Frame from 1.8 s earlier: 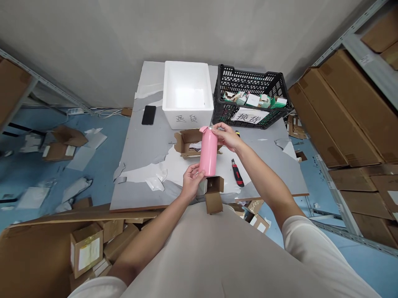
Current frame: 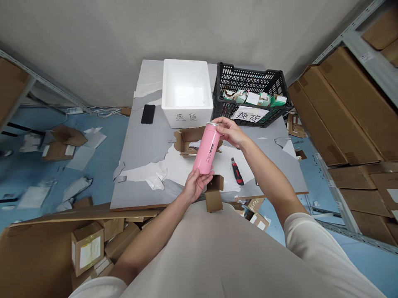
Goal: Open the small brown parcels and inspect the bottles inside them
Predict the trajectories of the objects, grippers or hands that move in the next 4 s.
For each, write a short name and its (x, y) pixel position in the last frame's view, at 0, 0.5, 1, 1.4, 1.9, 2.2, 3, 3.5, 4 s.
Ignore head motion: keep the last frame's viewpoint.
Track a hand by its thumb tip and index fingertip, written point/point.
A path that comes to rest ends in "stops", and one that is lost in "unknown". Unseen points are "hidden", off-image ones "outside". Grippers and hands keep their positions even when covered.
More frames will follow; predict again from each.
pink bottle: (207, 149) (221, 155) (219, 169) (209, 168) (205, 172) (205, 172) hidden hidden hidden
green and white product box: (213, 191) (213, 191) (211, 189) (209, 179) (207, 178) (208, 180) (206, 173) (207, 170) hidden
opened brown parcel: (190, 142) (190, 142) (190, 142) (190, 142) (190, 142) (190, 142) (190, 142) (190, 142) (200, 120)
left hand: (198, 166)/(207, 165) (197, 190)/(195, 171) (210, 190)/(210, 172) (208, 180)/(206, 165) (208, 180)/(206, 165) (207, 181)/(206, 163) (211, 175)/(202, 157) (196, 165)/(196, 157) (192, 158)/(196, 154)
right hand: (217, 128)/(215, 125) (233, 141)/(233, 132) (229, 169)/(229, 157) (211, 177)/(208, 169) (209, 178)/(206, 173) (211, 186)/(207, 175) (208, 185)/(201, 168) (210, 179)/(201, 165) unknown

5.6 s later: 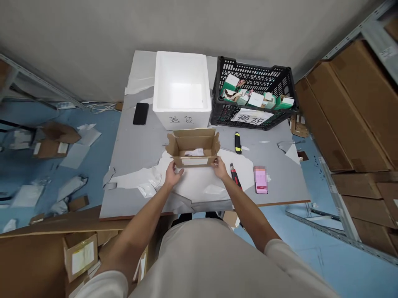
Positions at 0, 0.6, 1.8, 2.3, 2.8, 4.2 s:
opened brown parcel: (193, 148) (199, 175) stops
red and black utility knife: (236, 176) (236, 176) (233, 175) (207, 167) (195, 174) (234, 177)
left hand: (184, 169)/(178, 161) (184, 198)/(181, 187) (188, 177)/(178, 175) (191, 188)/(190, 180) (190, 187)/(190, 181) (188, 186)/(189, 181)

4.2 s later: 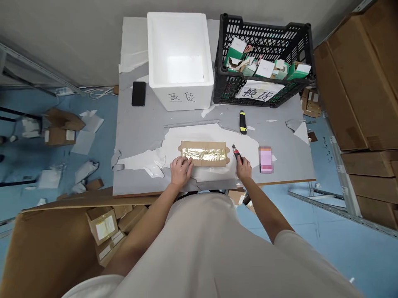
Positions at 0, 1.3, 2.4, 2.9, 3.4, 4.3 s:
opened brown parcel: (204, 153) (196, 162) (286, 211) hidden hidden hidden
taped brown parcel with white labels: hidden hidden hidden hidden outside (119, 289)
left hand: (192, 165)/(192, 160) (177, 157)/(178, 157) (287, 202)/(282, 207) (253, 177)/(249, 168) (120, 240)/(118, 233) outside/(145, 276)
right hand: (238, 165)/(239, 155) (213, 173)/(223, 158) (291, 230)/(298, 231) (265, 168)/(265, 160) (144, 203)/(145, 193) (111, 290)/(103, 276)

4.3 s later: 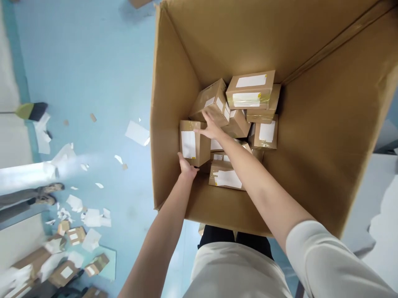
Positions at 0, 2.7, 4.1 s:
taped brown parcel with white labels: (194, 143) outside outside
right hand: (194, 133)/(201, 113) outside outside

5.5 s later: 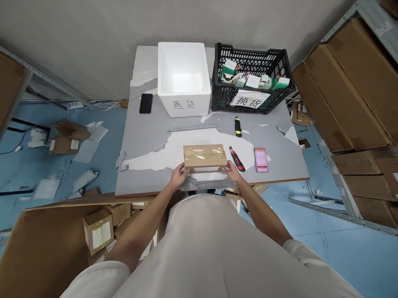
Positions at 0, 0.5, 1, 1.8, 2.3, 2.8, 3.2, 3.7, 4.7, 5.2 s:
red and black utility knife: (237, 160) (237, 160) (237, 160) (237, 160) (235, 156) (230, 133) (196, 149) (194, 151) (244, 153) (235, 159)
left hand: (189, 170)/(187, 164) (185, 160)/(187, 158) (184, 169)/(185, 161) (190, 164)/(187, 158) (189, 160)/(185, 155) (196, 170)/(198, 160) (195, 167)/(201, 159) (192, 167)/(200, 162) (192, 168)/(200, 162) (205, 166)/(200, 144)
right hand: (222, 169)/(223, 164) (224, 157)/(221, 160) (225, 164)/(222, 159) (223, 156)/(222, 159) (233, 165)/(237, 158) (231, 145)/(230, 132) (205, 152)/(195, 147) (211, 151)/(197, 150) (256, 158)/(243, 152) (237, 165)/(238, 157)

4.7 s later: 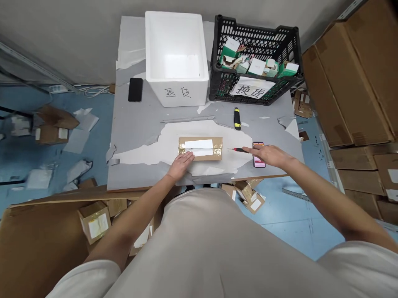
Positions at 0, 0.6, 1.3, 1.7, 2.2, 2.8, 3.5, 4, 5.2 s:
red and black utility knife: (243, 150) (232, 156) (232, 167) (233, 174) (227, 158) (221, 125) (228, 143) (226, 159) (229, 152)
left hand: (186, 164)/(196, 157) (200, 162)/(195, 138) (200, 163)/(195, 140) (200, 164)/(196, 139) (182, 140)/(182, 135) (190, 164)/(186, 162) (189, 145)/(185, 140) (190, 132)/(190, 129) (198, 162)/(194, 136)
right hand: (254, 156)/(241, 148) (234, 162)/(236, 153) (235, 173)/(233, 163) (236, 184)/(236, 173) (227, 160)/(227, 159) (219, 126)/(221, 126) (227, 147)/(227, 145) (226, 161)/(226, 161) (230, 157)/(233, 148)

